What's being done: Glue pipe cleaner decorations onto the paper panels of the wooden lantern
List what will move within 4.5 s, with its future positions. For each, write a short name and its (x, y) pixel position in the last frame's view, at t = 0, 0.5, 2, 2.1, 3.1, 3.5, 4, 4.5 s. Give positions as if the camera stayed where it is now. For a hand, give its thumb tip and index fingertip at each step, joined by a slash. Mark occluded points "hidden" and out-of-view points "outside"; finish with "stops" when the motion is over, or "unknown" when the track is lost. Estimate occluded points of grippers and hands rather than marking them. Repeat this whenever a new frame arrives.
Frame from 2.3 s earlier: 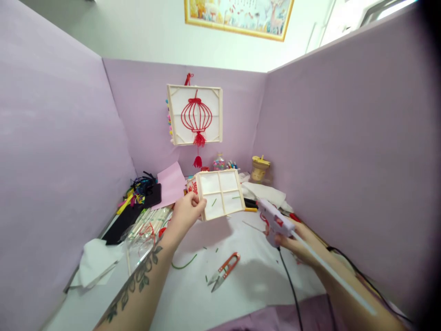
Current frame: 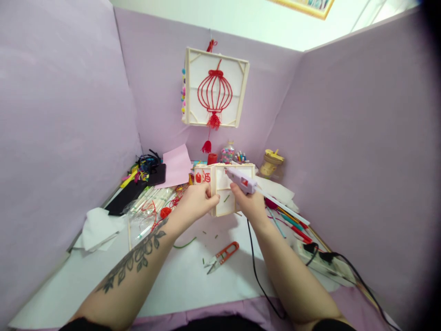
lilac hot glue gun: (242, 181) (242, 181) (241, 183) (241, 182) (239, 186) (238, 186) (238, 188) (269, 225)
right hand: (232, 183)/(234, 186) (233, 184)/(234, 187) (231, 184)/(232, 186) (232, 185)/(232, 187) (229, 189)/(231, 190) (230, 190)/(231, 192) (228, 192)/(230, 192) (262, 237)/(253, 217)

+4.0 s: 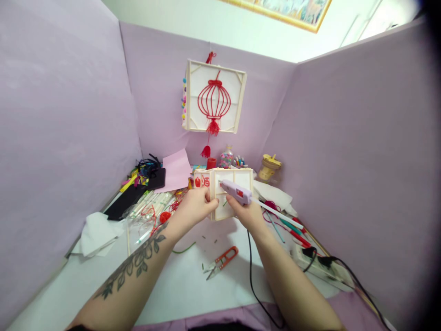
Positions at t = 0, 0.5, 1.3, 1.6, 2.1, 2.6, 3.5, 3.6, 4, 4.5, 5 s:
lilac hot glue gun: (237, 192) (268, 230) (257, 251) stops
short green pipe cleaner piece: (225, 203) (225, 203) (225, 203) (221, 200) (222, 197) (219, 177) stops
right hand: (227, 196)/(229, 196) (261, 241)/(252, 221) (230, 199)/(228, 200) (226, 195)/(224, 198) (227, 192)/(226, 196) (224, 171)/(222, 176) (227, 167)/(225, 172) (232, 167)/(229, 170) (224, 172)/(221, 174) stops

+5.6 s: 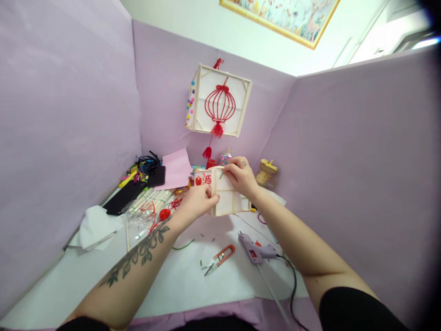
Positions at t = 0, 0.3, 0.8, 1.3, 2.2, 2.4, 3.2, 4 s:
right hand: (226, 170)/(223, 173) (228, 169)/(224, 172) (228, 168)/(225, 171) (230, 187)/(225, 179) (232, 185)/(228, 178) (258, 167)/(265, 156) (315, 206)/(319, 196) (348, 248)/(344, 247)

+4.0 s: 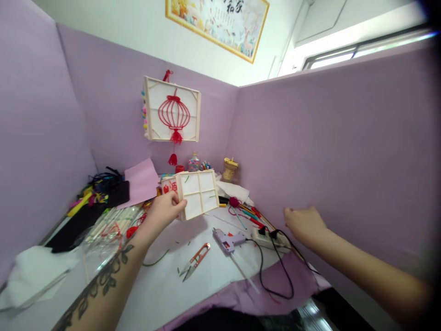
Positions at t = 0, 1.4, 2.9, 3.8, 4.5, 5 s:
lilac hot glue gun: (226, 241) (226, 241) (226, 207) (207, 182) stops
right hand: (290, 219)/(289, 219) (212, 196)/(211, 198) (223, 220)/(220, 209) (201, 187)/(197, 184) stops

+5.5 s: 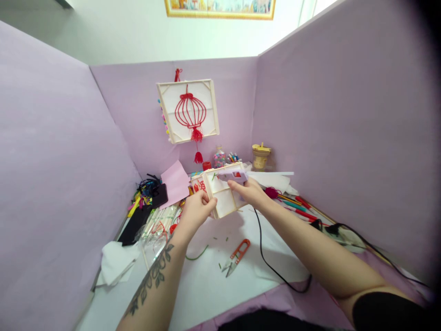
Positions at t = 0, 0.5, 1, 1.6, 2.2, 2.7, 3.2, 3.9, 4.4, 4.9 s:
lilac hot glue gun: (234, 175) (233, 175) (234, 175) (234, 176) (236, 177) (237, 177) (239, 177) (252, 215) (261, 243) (261, 243)

